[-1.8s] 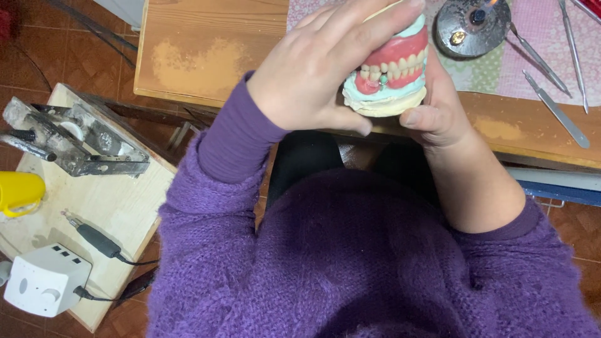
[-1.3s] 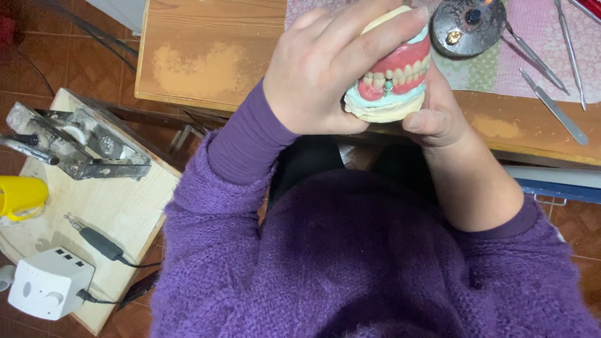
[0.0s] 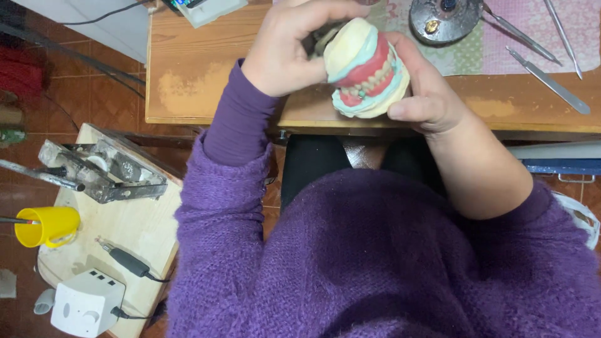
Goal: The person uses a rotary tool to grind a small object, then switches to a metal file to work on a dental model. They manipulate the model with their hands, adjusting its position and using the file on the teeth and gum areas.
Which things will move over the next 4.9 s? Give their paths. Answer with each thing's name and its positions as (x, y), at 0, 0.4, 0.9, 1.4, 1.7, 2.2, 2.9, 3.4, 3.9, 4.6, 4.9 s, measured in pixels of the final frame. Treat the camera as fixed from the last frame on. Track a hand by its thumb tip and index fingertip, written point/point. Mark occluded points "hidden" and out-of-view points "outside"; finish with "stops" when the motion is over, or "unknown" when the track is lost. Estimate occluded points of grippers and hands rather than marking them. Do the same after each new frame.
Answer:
dental model with pink wax dentures on a hinged articulator: (364, 68) (353, 47) (359, 59) (361, 57) (356, 55) (341, 44) (330, 52) (331, 48) (329, 52) stops
double-ended metal wax spatula: (521, 36) (521, 36) (521, 36) (521, 36) (521, 36) (546, 29) hidden hidden outside (449, 64) (445, 68)
small artificial tooth: hidden (376, 77) (382, 87) (385, 87) (423, 76) (441, 78) (467, 80) stops
left hand: (348, 62)/(361, 13) (336, 38)/(327, 7) (350, 49)/(341, 14) (352, 49)/(341, 16) (346, 48)/(330, 3) (322, 42)/outside (315, 53)/(292, 4) (317, 50)/outside (310, 51)/(284, 1) stops
right hand: (397, 113)/(369, 41) (400, 80)/(399, 30) (378, 96)/(384, 82) (379, 95)/(380, 80) (418, 80)/(429, 67) (534, 39)/(544, 31) outside outside outside (484, 70)/(465, 70) (475, 84)/(463, 74)

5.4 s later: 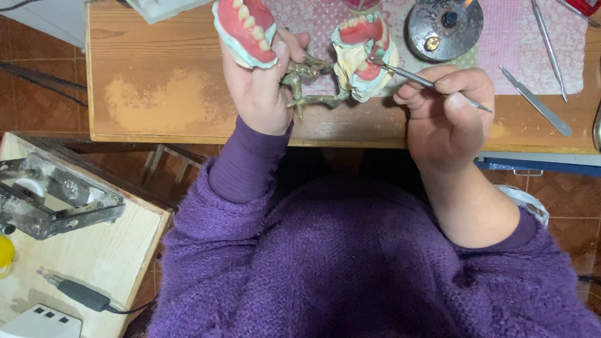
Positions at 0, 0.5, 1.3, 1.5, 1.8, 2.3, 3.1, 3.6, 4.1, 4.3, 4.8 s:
double-ended metal wax spatula: (430, 84) (431, 89) (445, 83) (448, 81) (454, 79) (440, 93) (464, 72) (459, 64) (546, 22) (547, 25) (455, 74)
left hand: (284, 48)/(253, 0) (279, 50)/(258, 11) (295, 62)/(255, 6) (300, 63)/(262, 6) (299, 60)/(261, 5) (292, 60)/(252, 4) (287, 57)/(247, 6) (287, 54)/(248, 5) stops
right hand: (455, 98)/(448, 84) (457, 104)/(451, 90) outside outside (487, 91)/(461, 77) (455, 106)/(438, 91) (508, 63)/(477, 66) (510, 48)/(471, 56) (586, 17)/(548, 6) (589, 19)/(546, 12) (509, 69)/(476, 63)

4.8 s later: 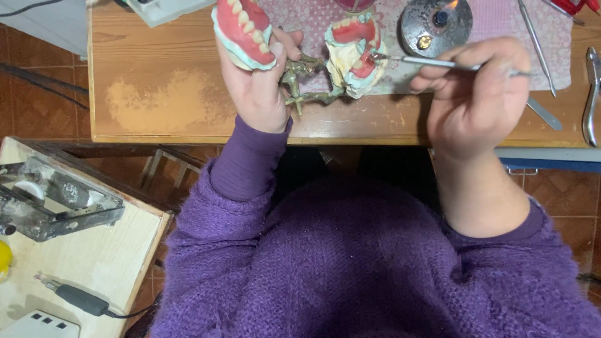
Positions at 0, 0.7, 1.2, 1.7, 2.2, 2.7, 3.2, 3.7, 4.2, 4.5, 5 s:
double-ended metal wax spatula: (451, 65) (427, 80) (427, 86) (428, 87) (451, 68) (457, 72) (447, 82) (453, 74) (452, 71) (492, 48) (593, 15)
left hand: (283, 47)/outside (272, 48)/(240, 1) (273, 49)/(240, 2) (274, 47)/(240, 0) (274, 45)/(241, 0) (276, 47)/outside (274, 48)/outside (272, 46)/(242, 1) stops
right hand: (503, 62)/(471, 57) (453, 92)/(442, 81) (453, 102)/(442, 88) (449, 98)/(439, 92) (505, 68)/(473, 63) (510, 77)/(479, 67) (489, 84)/(464, 75) (509, 68)/(473, 67) (505, 63)/(471, 64) (555, 47)/(507, 43) outside

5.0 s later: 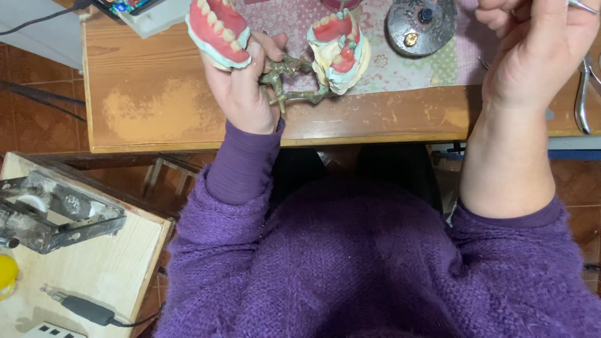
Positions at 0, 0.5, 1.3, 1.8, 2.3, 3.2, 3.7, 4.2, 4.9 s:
double-ended metal wax spatula: (575, 4) (574, 8) (498, 47) (404, 125) (382, 127) (512, 10) hidden hidden (415, 80)
left hand: (257, 50)/(228, 13) (253, 47)/(222, 7) (249, 44)/(227, 14) (248, 42)/(234, 23) (252, 40)/(235, 22) (250, 48)/(222, 9) (252, 48)/(224, 10) (259, 49)/(219, 8) (259, 50)/(219, 7)
right hand: outside outside (547, 51)/(502, 38) (395, 122)/(411, 130) (377, 127)/(384, 138) (491, 3)/outside unknown

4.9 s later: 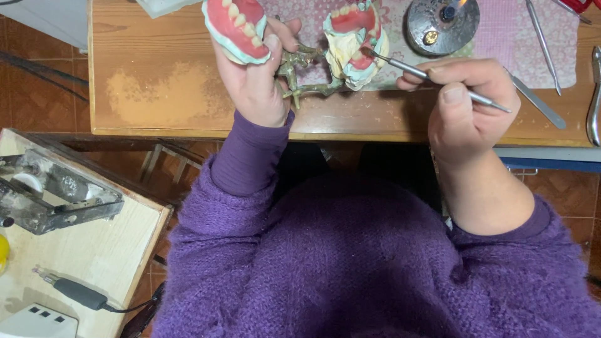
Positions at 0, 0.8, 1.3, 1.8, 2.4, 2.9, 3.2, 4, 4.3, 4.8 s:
dental model with pink wax dentures on a hinged articulator: (298, 49) (296, 48) (294, 48) (294, 46) (291, 46) (287, 47) (301, 48) (324, 52) (325, 54) (328, 57)
double-ended metal wax spatula: (436, 79) (426, 82) (434, 91) (467, 80) (569, 18) (563, 36) (512, 35) (517, 43) stops
left hand: (276, 40)/outside (272, 39)/outside (268, 35)/outside (265, 32)/outside (263, 34)/outside (263, 34)/outside (279, 35)/outside (315, 33)/(311, 4) (313, 36)/(320, 18) (321, 44)/(319, 24)
right hand: (449, 84)/(444, 75) (430, 92)/(428, 78) (442, 98)/(439, 88) (473, 79)/(470, 69) (552, 4)/outside (551, 54)/(569, 14) (521, 45)/(520, 35) (453, 83)/(456, 71) (452, 89)/(455, 64) (445, 84)/(449, 77)

